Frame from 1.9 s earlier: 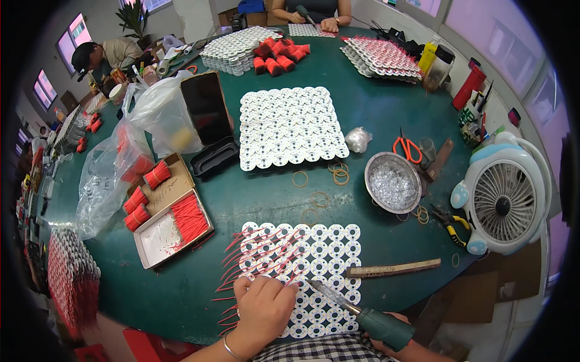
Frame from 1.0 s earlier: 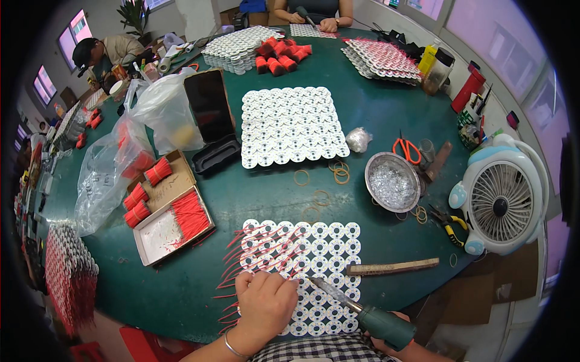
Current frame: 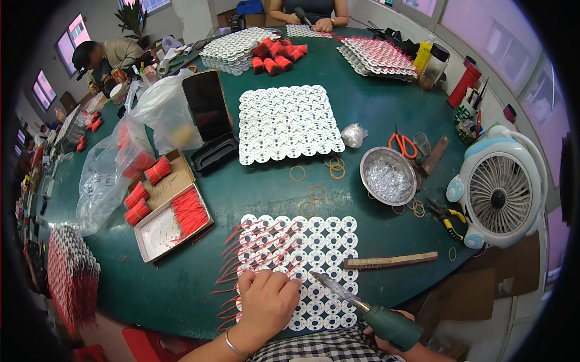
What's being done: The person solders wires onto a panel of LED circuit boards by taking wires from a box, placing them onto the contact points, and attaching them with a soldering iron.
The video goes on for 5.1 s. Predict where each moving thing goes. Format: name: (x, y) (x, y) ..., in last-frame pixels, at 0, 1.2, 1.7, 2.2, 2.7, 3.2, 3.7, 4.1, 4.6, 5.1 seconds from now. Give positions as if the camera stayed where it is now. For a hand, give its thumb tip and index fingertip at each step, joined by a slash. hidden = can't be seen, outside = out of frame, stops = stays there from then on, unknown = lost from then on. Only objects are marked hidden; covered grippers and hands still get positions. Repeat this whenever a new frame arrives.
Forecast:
green soldering gun: (376, 318) (397, 289) (361, 319) (360, 319) (429, 218) (437, 201) (429, 238) (427, 243) (412, 252) (408, 316)
red wire: (290, 273) (290, 283) (290, 284) (290, 284) (284, 283) hidden hidden hidden hidden hidden
small bunch of red wires: hidden hidden hidden hidden hidden hidden (192, 202) (186, 200) (214, 261) (298, 302)
left hand: (293, 290)/(298, 285) (288, 297)/(292, 294) (288, 298)/(292, 294) (287, 297)/(290, 295) (283, 298)/(287, 292) (186, 216)/(185, 203) (189, 204)/(188, 200) (184, 202)/(185, 196) (210, 264)/(212, 257) (283, 309)/(288, 300)
right hand: (369, 328)/(368, 322) (385, 315)/(383, 295) (363, 331)/(361, 324) (362, 333)/(360, 326) (427, 248)/(439, 227) (437, 232)/(437, 216) (428, 264)/(431, 244) (422, 270)/(426, 251) (411, 281)/(413, 256) (397, 336)/(393, 319)

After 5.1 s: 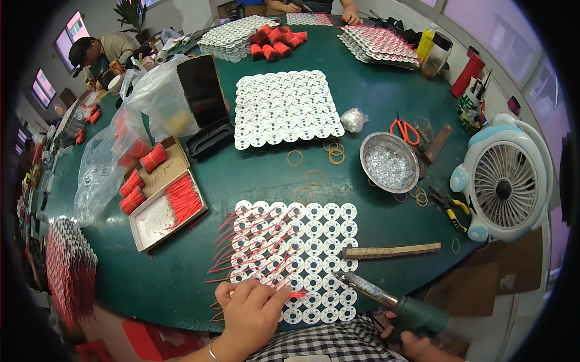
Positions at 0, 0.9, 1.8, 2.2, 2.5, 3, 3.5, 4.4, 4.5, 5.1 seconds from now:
green soldering gun: (408, 310) (372, 319) (367, 322) (392, 309) (386, 319) (376, 317) (371, 317) (373, 316) (382, 316) (379, 321)
small bunch of red wires: (294, 294) (293, 293) (296, 295) (295, 295) (295, 308) (291, 300) (290, 300) (293, 315) (295, 314) (296, 307)
left hand: (278, 301)/(283, 292) (282, 301)/(288, 296) (286, 302)/(290, 295) (282, 302)/(288, 294) (281, 314)/(286, 307) (282, 309)/(283, 304) (282, 309)/(282, 303) (279, 321)/(285, 313) (281, 320)/(288, 312) (288, 316)/(290, 312)
right hand: (396, 330)/(393, 313) (365, 340)/(371, 322) (366, 335)/(369, 321) (390, 330)/(378, 315) (383, 335)/(382, 313) (374, 335)/(375, 318) (369, 335)/(371, 325) (372, 329)/(371, 324) (377, 329)/(377, 324) (377, 336)/(380, 326)

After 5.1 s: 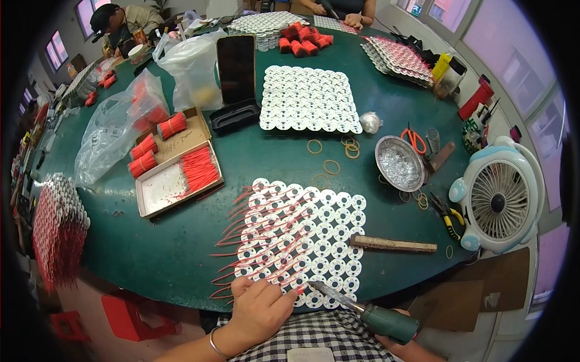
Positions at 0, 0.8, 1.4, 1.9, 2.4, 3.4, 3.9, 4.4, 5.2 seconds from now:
green soldering gun: (373, 317) (381, 314) (370, 319) (374, 319) (375, 321) (395, 318) (376, 319) (369, 317) (375, 320)
small bunch of red wires: (298, 291) (298, 292) (293, 298) (291, 298) (294, 304) (292, 308) (312, 283) (310, 284) (316, 287)
left hand: (289, 300)/(292, 296) (289, 302)/(291, 298) (280, 307)/(284, 302) (279, 308)/(284, 302) (284, 313)/(288, 309) (280, 312)/(285, 307) (299, 294)/(304, 289) (299, 294)/(304, 290) (305, 294)/(309, 291)
right hand: (370, 332)/(375, 321) (372, 335)/(371, 323) (370, 336)/(372, 322) (368, 337)/(368, 327) (374, 339)/(378, 325) (397, 341)/(381, 321) (365, 335)/(377, 314) (367, 330)/(369, 324) (372, 333)/(372, 328)

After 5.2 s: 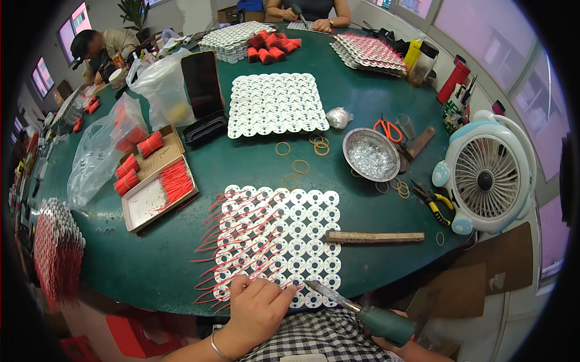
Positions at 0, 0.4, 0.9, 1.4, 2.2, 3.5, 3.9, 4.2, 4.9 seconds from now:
green soldering gun: (369, 317) (365, 318) (376, 315) (368, 323) (374, 323) (400, 276) (394, 272) (391, 274) (415, 259)
small bunch of red wires: (297, 287) (297, 288) (295, 289) (291, 298) (289, 300) hidden hidden hidden hidden
small bunch of red wires: hidden hidden hidden hidden hidden hidden (186, 181) (183, 179) (188, 234)
left hand: (288, 296)/(291, 291) (287, 298)/(290, 296) (287, 299)/(292, 292) (282, 311)/(286, 303) (285, 311)/(288, 306) (205, 223)/(204, 211) (183, 185)/(184, 180) (181, 182)/(180, 179) (183, 237)/(184, 230)
right hand: (368, 331)/(367, 325) (365, 334)/(366, 327) (369, 335)/(367, 329) (365, 340)/(366, 329) (372, 335)/(370, 329) (395, 298)/(382, 286) (389, 289)/(378, 279) (389, 290)/(376, 279) (417, 280)/(412, 257)

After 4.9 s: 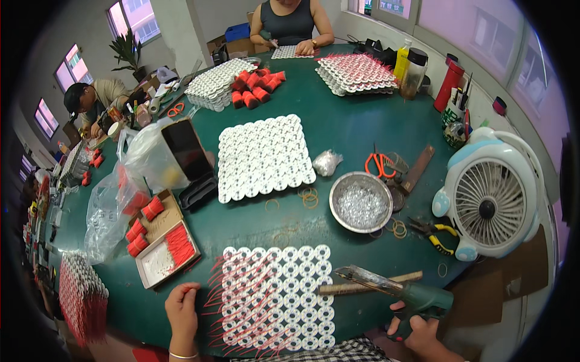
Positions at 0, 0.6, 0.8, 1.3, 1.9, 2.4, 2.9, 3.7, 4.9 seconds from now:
green soldering gun: (412, 296) (404, 274) (381, 268) (365, 278) (356, 278) (356, 284) (351, 284) (363, 283) (383, 291)
small bunch of red wires: (198, 288) (296, 258) (287, 267) (288, 269) (289, 269) (289, 269) (289, 269) (293, 274) (288, 274)
left hand: (194, 290)/(194, 284) (278, 267)/(286, 258) (276, 272)/(280, 267) (278, 273)/(281, 268) unknown
right hand: (412, 317)/(411, 292) (407, 296)/(399, 279) (387, 288)/(379, 274) (367, 295)/(369, 282) (362, 299)/(365, 279) (358, 309)/(366, 279) (358, 307)/(362, 282) (369, 299)/(369, 284) (378, 312)/(380, 289)

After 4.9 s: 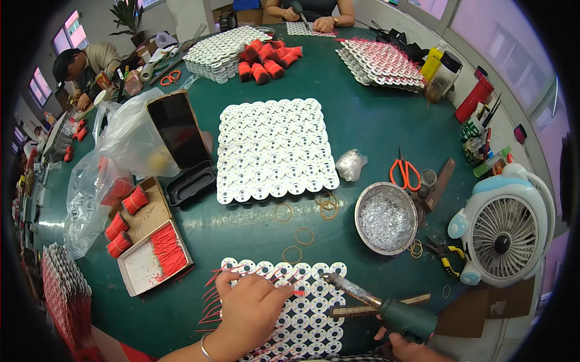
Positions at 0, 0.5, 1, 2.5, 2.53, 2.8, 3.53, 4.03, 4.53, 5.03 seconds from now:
green soldering gun: (392, 312) (373, 322) (366, 323) (371, 326) (371, 327) (370, 328) (387, 326) (369, 332) (366, 333) (374, 339)
small bunch of red wires: (297, 292) (300, 292) (300, 292) (302, 296) (302, 296) (304, 297) (298, 308) (298, 308) (298, 307) (304, 310)
left hand: (284, 297)/(289, 292) (290, 301)/(294, 297) (291, 301)/(294, 296) (292, 304)/(296, 301) (292, 304)/(296, 301) (292, 304)/(297, 301) (284, 312)/(288, 310) (289, 316)/(292, 312) (289, 315)/(291, 312) (294, 320)/(299, 314)
right hand: (386, 333)/(389, 309) (365, 342)/(379, 318) (363, 344)/(379, 318) (366, 346)/(380, 324) (366, 346)/(381, 324) (366, 346)/(380, 324) (381, 345)/(380, 329) (365, 350)/(373, 338) (366, 352)/(376, 327) (366, 353)/(371, 337)

